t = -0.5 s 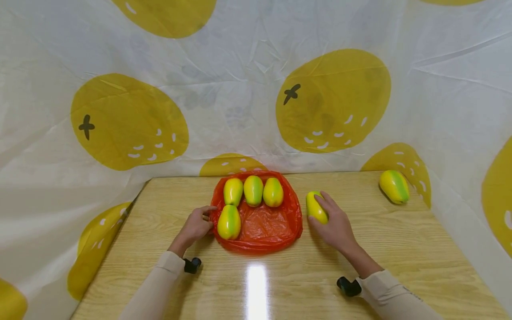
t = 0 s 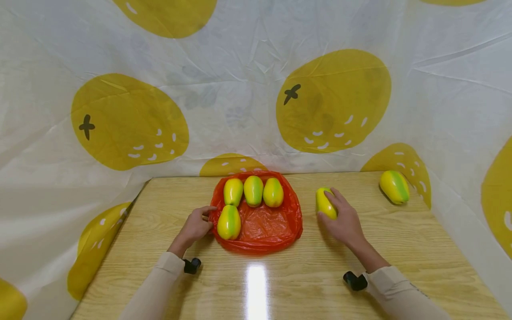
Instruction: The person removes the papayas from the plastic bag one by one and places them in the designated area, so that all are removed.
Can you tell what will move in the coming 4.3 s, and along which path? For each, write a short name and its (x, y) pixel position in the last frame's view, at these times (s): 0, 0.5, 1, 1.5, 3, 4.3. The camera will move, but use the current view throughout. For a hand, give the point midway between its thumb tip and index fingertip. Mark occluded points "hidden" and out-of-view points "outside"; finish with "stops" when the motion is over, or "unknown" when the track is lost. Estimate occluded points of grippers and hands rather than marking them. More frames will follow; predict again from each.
yellow-green papaya: (326, 204) (332, 200) (337, 198) (342, 196) (359, 192) (366, 188)
right hand: (328, 203) (334, 200) (340, 197) (346, 195) (363, 190) (369, 186)

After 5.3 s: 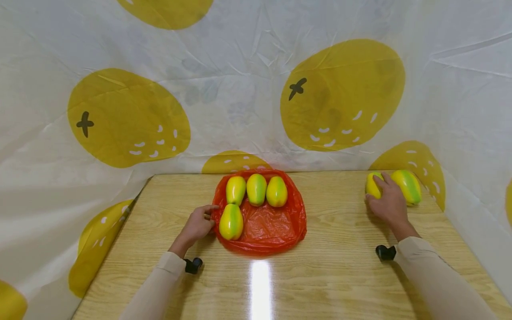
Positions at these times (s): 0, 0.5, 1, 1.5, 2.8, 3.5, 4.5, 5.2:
yellow-green papaya: (374, 188) (374, 187) (378, 188) (385, 193) stops

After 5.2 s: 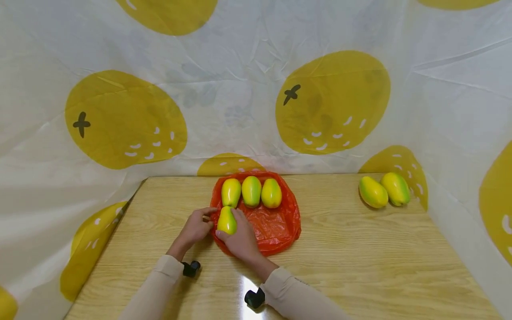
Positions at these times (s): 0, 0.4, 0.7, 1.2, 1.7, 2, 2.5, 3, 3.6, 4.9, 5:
yellow-green papaya: (227, 222) (231, 221) (236, 219) (248, 213) (269, 205) (281, 200) (297, 195) (310, 193) (322, 192) (340, 192) (340, 191)
right hand: (229, 220) (234, 220) (238, 218) (250, 212) (272, 203) (284, 198) (301, 194) (314, 191) (326, 191) (345, 192) (346, 191)

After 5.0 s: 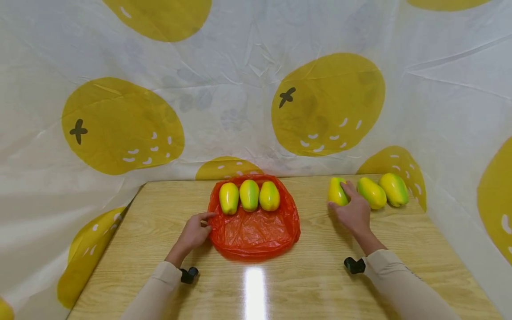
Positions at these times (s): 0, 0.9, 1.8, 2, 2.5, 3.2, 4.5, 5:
right hand: (344, 193) (347, 190) (349, 189) (348, 190) (349, 190) (349, 191) (347, 194) (327, 191)

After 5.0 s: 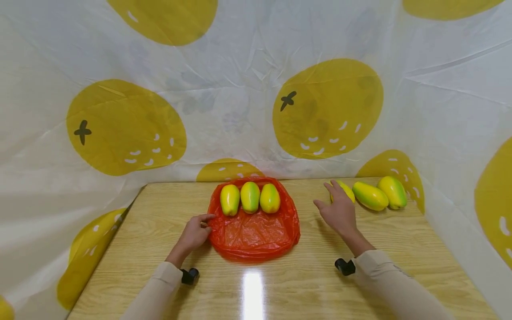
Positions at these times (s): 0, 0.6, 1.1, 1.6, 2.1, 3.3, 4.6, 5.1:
yellow-green papaya: (270, 198) (270, 198) (270, 198) (270, 198) (269, 197) (276, 201) (301, 204) (314, 205)
right hand: (327, 193) (306, 194) (290, 193) (276, 194) (272, 195) (282, 200) (307, 204) (321, 204)

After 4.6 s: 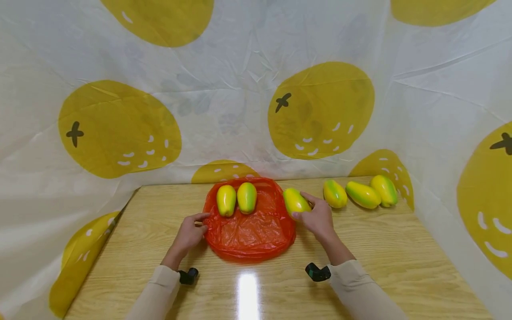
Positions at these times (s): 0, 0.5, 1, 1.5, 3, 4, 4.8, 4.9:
yellow-green papaya: (297, 204) (309, 204) (322, 202) (336, 206) (373, 215) (389, 219) (399, 220) (400, 220)
right hand: (303, 203) (316, 203) (328, 203) (343, 207) (382, 215) (400, 219) (411, 219) (412, 219)

